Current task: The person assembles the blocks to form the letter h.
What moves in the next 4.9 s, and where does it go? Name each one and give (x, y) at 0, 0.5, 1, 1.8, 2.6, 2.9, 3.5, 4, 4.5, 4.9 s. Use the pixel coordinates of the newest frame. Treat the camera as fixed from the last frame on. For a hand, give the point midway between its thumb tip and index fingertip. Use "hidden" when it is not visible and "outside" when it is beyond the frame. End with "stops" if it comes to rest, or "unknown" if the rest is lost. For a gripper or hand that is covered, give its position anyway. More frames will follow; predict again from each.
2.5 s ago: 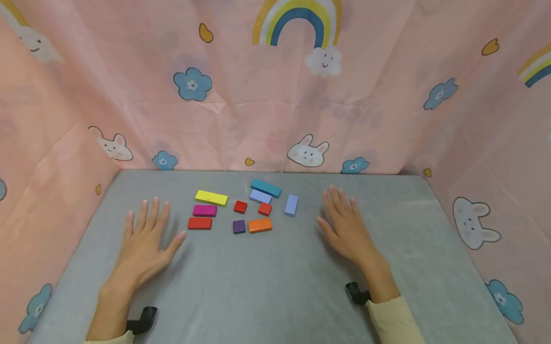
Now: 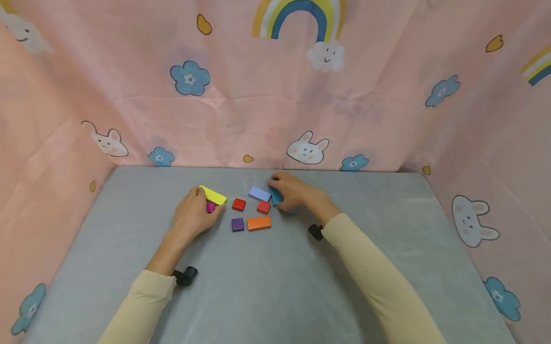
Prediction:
long yellow block: (214, 195) (215, 195) (213, 194) (215, 250) (220, 288) (230, 302) (237, 310) stops
long teal block: (275, 195) (276, 195) (276, 193) (257, 220) (239, 252) (239, 253) (239, 255) (237, 259) (237, 265) (238, 266)
left hand: (221, 198) (224, 202) (221, 196) (226, 249) (232, 285) (243, 301) (252, 313) stops
right hand: (279, 194) (280, 194) (282, 192) (263, 218) (243, 250) (243, 252) (244, 255) (241, 258) (242, 263) (241, 263)

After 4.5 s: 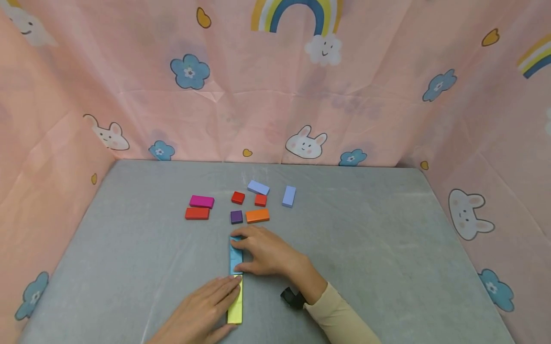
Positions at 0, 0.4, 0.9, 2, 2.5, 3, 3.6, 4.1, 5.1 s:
orange block: (257, 216) (257, 216) (257, 216) (249, 225) (232, 218) (233, 216) (235, 221) (235, 224) (235, 229)
left hand: (249, 306) (251, 304) (248, 273) (250, 272) (249, 271) (248, 272) (248, 275) stops
right hand: (240, 255) (240, 255) (249, 234) (254, 224) (236, 218) (238, 216) (240, 220) (240, 223) (241, 227)

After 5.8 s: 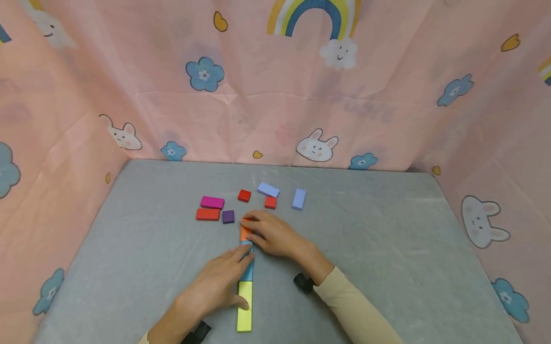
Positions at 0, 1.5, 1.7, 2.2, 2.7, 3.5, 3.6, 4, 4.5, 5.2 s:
light blue block: (269, 189) hidden (268, 191) (273, 192) (267, 192) (240, 210) (241, 208) stops
right hand: (251, 229) (270, 189) (273, 189) (280, 191) (273, 191) (247, 210) (247, 208) (250, 207) stops

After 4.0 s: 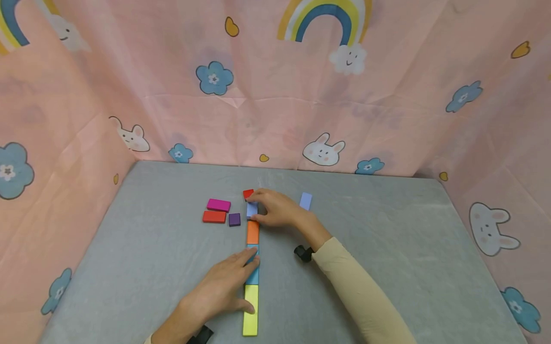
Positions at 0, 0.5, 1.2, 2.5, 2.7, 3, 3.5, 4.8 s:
right hand: (257, 209) (257, 211) (259, 210) (256, 210) (251, 211) (236, 213) (220, 217) (223, 220)

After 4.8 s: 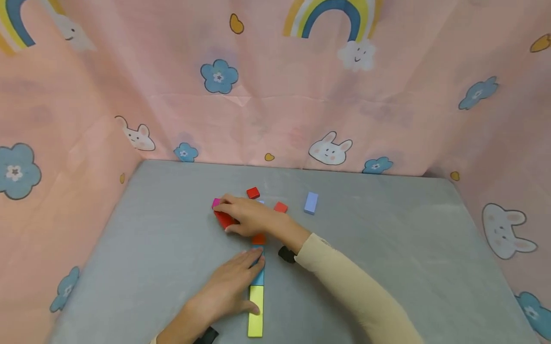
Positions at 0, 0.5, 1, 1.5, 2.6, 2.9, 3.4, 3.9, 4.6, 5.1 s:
rectangular red block: (225, 220) (253, 221) (284, 243) (301, 272) (316, 311) (317, 314) stops
right hand: (228, 220) (256, 220) (286, 243) (303, 271) (317, 308) (319, 314) (321, 315) (320, 315) (318, 293) (306, 272)

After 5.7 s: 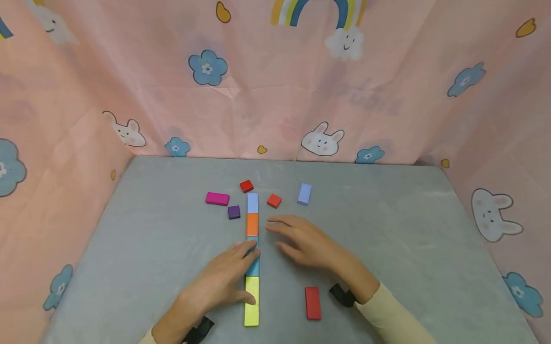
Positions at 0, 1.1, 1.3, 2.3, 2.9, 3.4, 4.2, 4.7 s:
magenta block: (217, 199) (217, 199) (217, 199) (215, 203) (219, 204) (219, 205) (236, 204) (259, 224)
right hand: (279, 236) (235, 208) (230, 207) (219, 203) (222, 203) (222, 203) (241, 205) (263, 222)

